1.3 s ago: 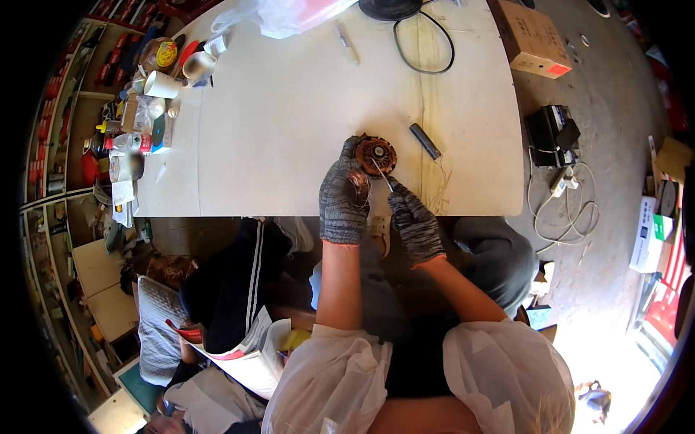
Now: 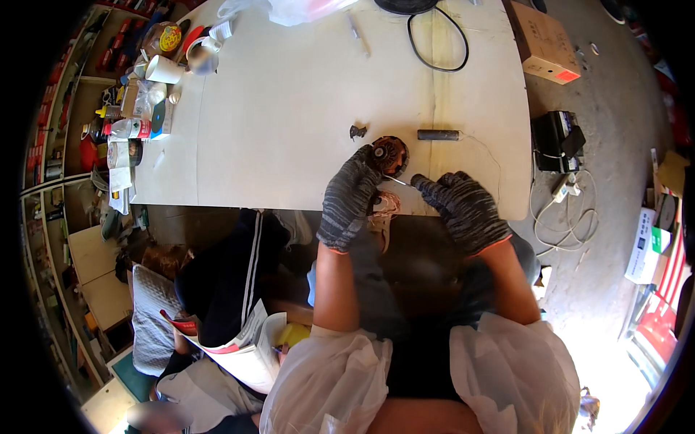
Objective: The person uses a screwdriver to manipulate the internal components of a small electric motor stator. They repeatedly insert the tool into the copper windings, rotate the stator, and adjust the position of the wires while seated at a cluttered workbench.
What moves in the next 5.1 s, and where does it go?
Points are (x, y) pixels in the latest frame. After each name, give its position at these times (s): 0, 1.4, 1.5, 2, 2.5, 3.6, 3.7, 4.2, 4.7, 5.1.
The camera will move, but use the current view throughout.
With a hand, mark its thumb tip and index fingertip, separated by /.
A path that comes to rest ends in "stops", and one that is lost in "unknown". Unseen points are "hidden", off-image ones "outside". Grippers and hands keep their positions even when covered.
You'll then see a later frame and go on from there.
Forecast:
round motor stator with copper windings: (390, 155) (392, 153) (391, 149) (389, 145) (396, 143) (374, 135) (374, 135) (374, 135) (363, 136) (352, 134)
screwdriver with black and yellow handle: (408, 184) (403, 169) (400, 168) (396, 174) (406, 165) (404, 172) (432, 158) (416, 129) (363, 123) (348, 128)
coil of copper wire: (386, 206) (374, 189) (372, 183) (367, 170) (375, 166) (366, 165) (360, 165) (355, 168) (356, 163) (361, 163)
left hand: (377, 176)/(372, 157) (358, 157)/(366, 152) (356, 158)/(364, 151) (348, 157)/(358, 150) (356, 152)/(364, 148) (339, 151)/(348, 150) (337, 151)/(347, 152) (337, 146)/(348, 150) (341, 152)/(350, 142) (339, 152)/(349, 142)
right hand: (444, 203)/(421, 179) (443, 184)/(413, 160) (439, 190)/(412, 163) (402, 191)/(399, 170) (437, 198)/(416, 158) (416, 181)/(410, 155) (429, 175)/(421, 150) (402, 153)/(407, 126) (374, 152)/(367, 121) (367, 138)/(354, 111)

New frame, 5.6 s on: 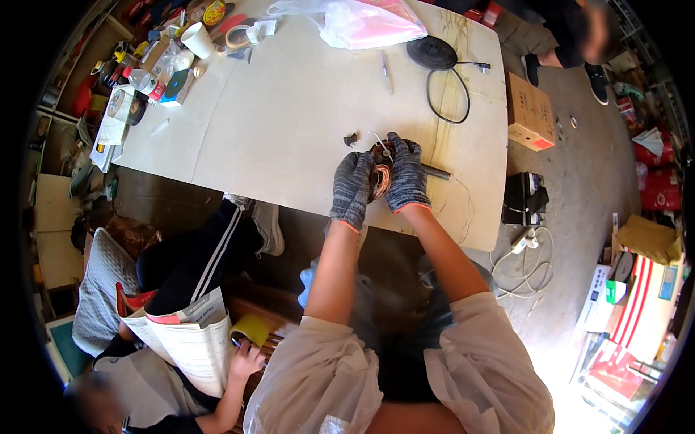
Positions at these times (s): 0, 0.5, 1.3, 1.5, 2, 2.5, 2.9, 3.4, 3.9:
round motor stator with copper windings: (381, 155) (384, 162) (386, 158) (395, 148) (434, 193) (424, 212) stops
screwdriver with black and yellow handle: (386, 150) (405, 158) (409, 157) (425, 151) (461, 201) (446, 219) (443, 235) (441, 230) (447, 223)
coil of copper wire: (380, 181) (370, 211) (369, 191) (386, 195) (415, 254) (411, 247) (413, 248) (419, 252) (422, 266)
left hand: (368, 157)/(373, 156) (371, 189)/(370, 178) (371, 168)/(364, 165) (388, 172)/(384, 171) (419, 219)/(424, 212) (407, 230)/(411, 220) (409, 237)/(410, 226) (410, 239)/(413, 232) (416, 242)/(424, 234)
right hand: (380, 155)/(392, 137) (398, 171)/(407, 144) (389, 164)/(400, 149) (402, 155)/(409, 141) (438, 205)/(451, 191) (441, 245)/(443, 218) (461, 249)/(449, 218) (460, 236)/(449, 216) (453, 231)/(454, 203)

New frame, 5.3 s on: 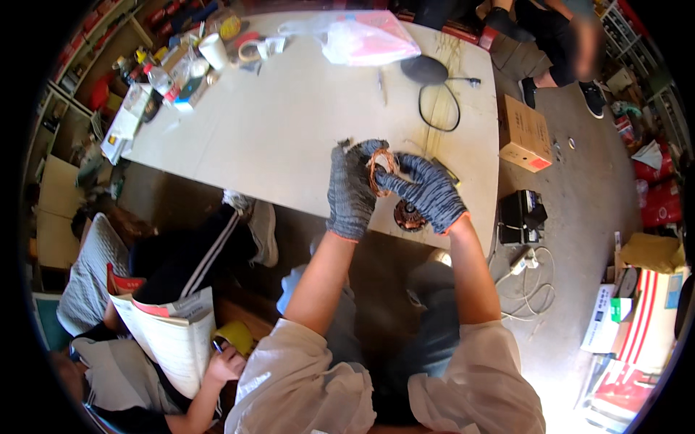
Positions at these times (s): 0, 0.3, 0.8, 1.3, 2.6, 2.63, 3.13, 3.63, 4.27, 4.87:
coil of copper wire: (381, 173) (407, 146) (453, 143) (464, 147) (453, 155) (453, 155) (472, 148) (477, 149) (460, 152) (467, 151)
left hand: (342, 151)/(375, 143) (421, 164)/(406, 129) (459, 162)/(454, 137) (464, 174)/(456, 140) (436, 161)/(436, 150) (436, 160)/(437, 150) (439, 154)/(445, 148) (449, 166)/(458, 150) (426, 141)/(430, 136) (456, 169)/(458, 156)
right hand: (387, 179)/(395, 161) (419, 150)/(414, 157) (465, 152)/(453, 147) (476, 149)/(466, 136) (452, 163)/(452, 146) (455, 164)/(453, 146) (467, 172)/(460, 149) (489, 152)/(476, 140) (461, 155)/(457, 141) (472, 156)/(464, 147)

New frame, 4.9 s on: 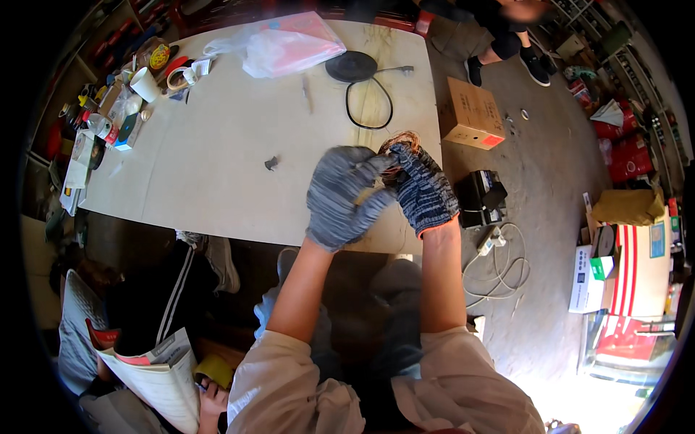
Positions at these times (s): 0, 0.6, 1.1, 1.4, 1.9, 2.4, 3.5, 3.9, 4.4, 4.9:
coil of copper wire: (397, 150) (386, 165) (361, 165) (359, 173) (366, 175) (409, 147) (384, 149) (394, 156) (344, 171) (344, 171)
left hand: (380, 176)/(380, 161) (373, 166)/(381, 143) (358, 182)/(374, 137) (330, 155)/(372, 137) (312, 136)/(336, 136) (332, 146)/(330, 130) (379, 173)/(381, 143) (365, 171)/(338, 125) (303, 156)/(354, 139) (299, 153)/(353, 139)
right hand: (403, 154)/(394, 145) (382, 171)/(381, 154) (361, 180)/(357, 162) (357, 185)/(352, 168) (369, 186)/(361, 167) (419, 150)/(412, 140) (386, 173)/(379, 153) (389, 177)/(382, 167) (357, 182)/(348, 167) (371, 167)/(356, 156)

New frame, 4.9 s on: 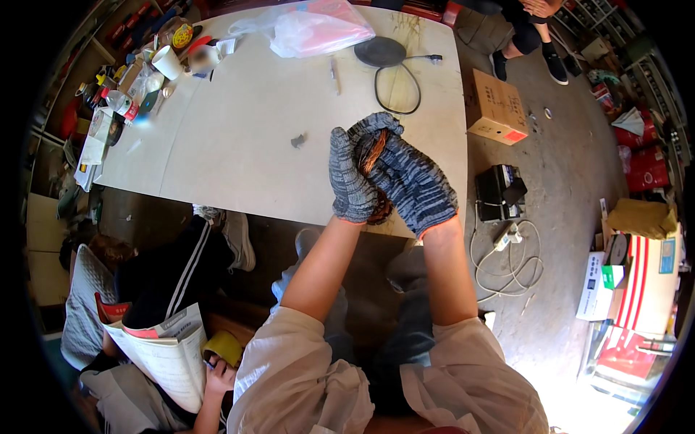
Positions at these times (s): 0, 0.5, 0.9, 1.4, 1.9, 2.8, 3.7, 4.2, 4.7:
coil of copper wire: (374, 152) (374, 170) (398, 153) (422, 146) (418, 152) hidden (436, 147) (443, 147) (463, 127)
left hand: (330, 130)/(384, 121) (344, 135)/(393, 136) (390, 137)/(401, 121) (419, 163)/(407, 136) (416, 166)/(409, 139) (393, 149)/(403, 132) (418, 167)/(421, 142) (426, 167)/(428, 149) (427, 159)/(430, 156)
right hand: (401, 149)/(386, 138) (369, 167)/(361, 147) (409, 138)/(399, 123) (446, 136)/(431, 118) (433, 136)/(421, 125) (394, 160)/(387, 144) (453, 136)/(446, 132) (466, 138)/(457, 126) (449, 134)/(443, 120)

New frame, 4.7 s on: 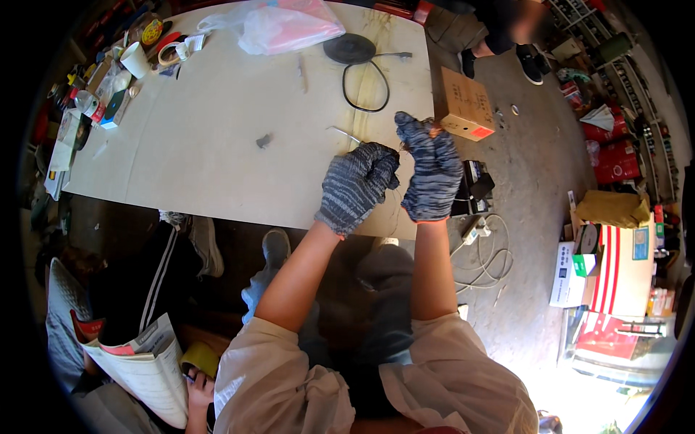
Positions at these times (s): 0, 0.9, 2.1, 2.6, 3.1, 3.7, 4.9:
round motor stator with copper windings: (346, 224) (346, 224) (359, 119) (355, 108) (358, 93) (343, 95) (114, 218)
screwdriver with black and yellow handle: (350, 137) (350, 137) (350, 137) (350, 137) (350, 137) (350, 137) (341, 175)
coil of copper wire: (431, 130) (381, 179) (398, 145) hidden hidden hidden hidden
left hand: (391, 164)/(395, 161) (365, 163)/(366, 128) (374, 148)/(350, 96) (375, 138)/(329, 82) (310, 93)/(336, 102) (286, 121)/(307, 130) (179, 177)/(201, 137)
right hand: (416, 137)/(409, 123) (374, 157)/(363, 159) (406, 128)/(401, 132) (415, 128)/(412, 126) (378, 95)/(360, 79) (365, 105)/(348, 97) (346, 186)/(363, 167)

